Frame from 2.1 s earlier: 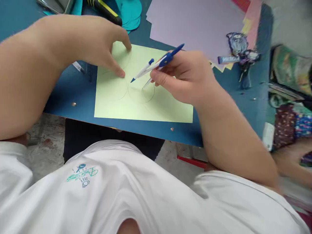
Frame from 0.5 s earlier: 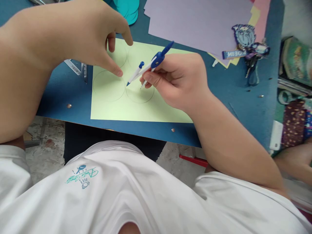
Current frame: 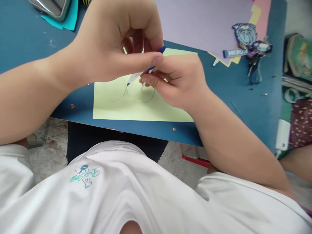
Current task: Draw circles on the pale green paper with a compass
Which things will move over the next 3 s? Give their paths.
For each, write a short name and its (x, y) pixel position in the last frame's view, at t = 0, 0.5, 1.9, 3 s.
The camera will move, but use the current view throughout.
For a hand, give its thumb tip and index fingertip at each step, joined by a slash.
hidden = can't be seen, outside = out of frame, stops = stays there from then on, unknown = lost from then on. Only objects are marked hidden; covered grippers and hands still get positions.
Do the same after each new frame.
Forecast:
blue and white drawing compass: (143, 73) (141, 72) (164, 73) (133, 75)
left hand: (156, 46)/(154, 53) (151, 56)/(149, 60) (125, 74)/(127, 68) (124, 72)/(128, 65)
right hand: (134, 82)/(145, 87) (152, 61)/(152, 56) (185, 63)/(182, 75) (124, 29)/(125, 60)

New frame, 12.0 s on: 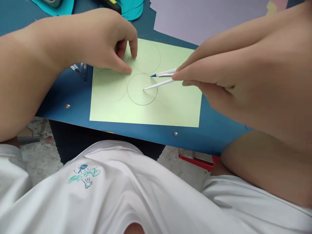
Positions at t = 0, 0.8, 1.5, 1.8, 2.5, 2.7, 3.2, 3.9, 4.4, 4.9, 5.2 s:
blue and white drawing compass: hidden (159, 87) (161, 82) (207, 20) (198, 26) (196, 30) (196, 27) (199, 24) (196, 26) (192, 29) (192, 29)
left hand: (131, 71)/(128, 61) (130, 71)/(132, 53) (127, 69)/(130, 55) (127, 70)/(128, 58) (125, 69)/(125, 58) (127, 69)/(123, 57) (130, 68)/(120, 56) (129, 71)/(124, 59) (141, 62)/(126, 57) stops

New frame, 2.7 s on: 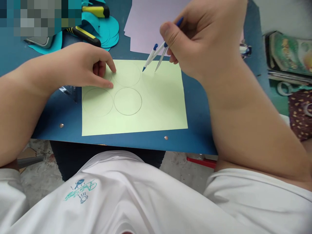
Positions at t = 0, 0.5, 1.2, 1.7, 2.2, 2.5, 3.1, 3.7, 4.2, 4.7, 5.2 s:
blue and white drawing compass: (160, 49) (159, 48) (157, 48) (157, 48) (157, 50) (157, 50) (162, 43) (164, 43) (166, 42) (166, 42) (161, 45)
left hand: (112, 85)/(109, 75) (114, 84)/(107, 74) (114, 87)/(111, 76) (121, 79)/(112, 75) (120, 81)/(113, 75) (122, 80)/(112, 75) (117, 80)/(110, 74) (120, 78)/(112, 74) (120, 78)/(111, 74) (118, 78)/(111, 75) (114, 86)/(112, 76)
right hand: (157, 26)/(179, 48) (157, 25)/(180, 48) (158, 24)/(175, 49) (152, 23)/(171, 49) (153, 26)/(171, 48) (151, 27)/(171, 48) (161, 13)/(185, 40) (164, 19)/(188, 37) (168, 16)/(194, 35) (167, 17)/(193, 35) (162, 23)/(185, 40)

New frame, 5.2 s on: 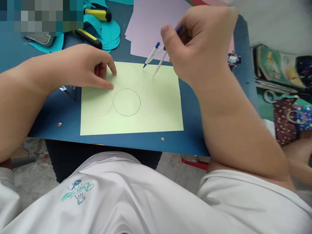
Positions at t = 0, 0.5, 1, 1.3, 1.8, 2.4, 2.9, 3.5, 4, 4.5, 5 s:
blue and white drawing compass: (160, 51) (157, 58) (157, 56) (157, 56) (162, 51) (164, 51) (156, 58) (159, 70) (155, 63) (156, 54) (163, 62)
right hand: (162, 31)/(182, 48) (154, 41)/(169, 57) (157, 35)/(171, 55) (158, 34)/(170, 54) (164, 22)/(184, 46) (166, 24)/(184, 45) (152, 41)/(167, 56) (162, 44)/(163, 63) (147, 46)/(153, 52) (147, 39)/(159, 48) (161, 32)/(155, 44)

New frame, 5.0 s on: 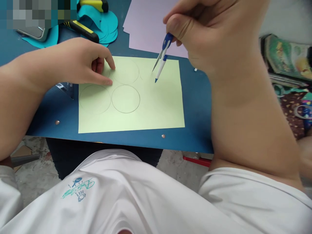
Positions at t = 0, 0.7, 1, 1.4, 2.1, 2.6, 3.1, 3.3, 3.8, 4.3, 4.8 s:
blue and white drawing compass: (163, 55) (155, 55) (158, 54) (157, 54) (165, 41) (170, 59) (152, 58) (154, 52) (158, 68) (175, 62) (167, 47)
right hand: (160, 21)/(154, 34) (153, 35)/(152, 42) (155, 23)/(159, 37) (153, 25)/(163, 38) (172, 18)/(177, 32) (176, 44)/(197, 51) (146, 30)/(166, 42) (157, 7)/(174, 24) (163, 52)/(193, 68) (184, 49)/(196, 51) (175, 30)/(166, 33)

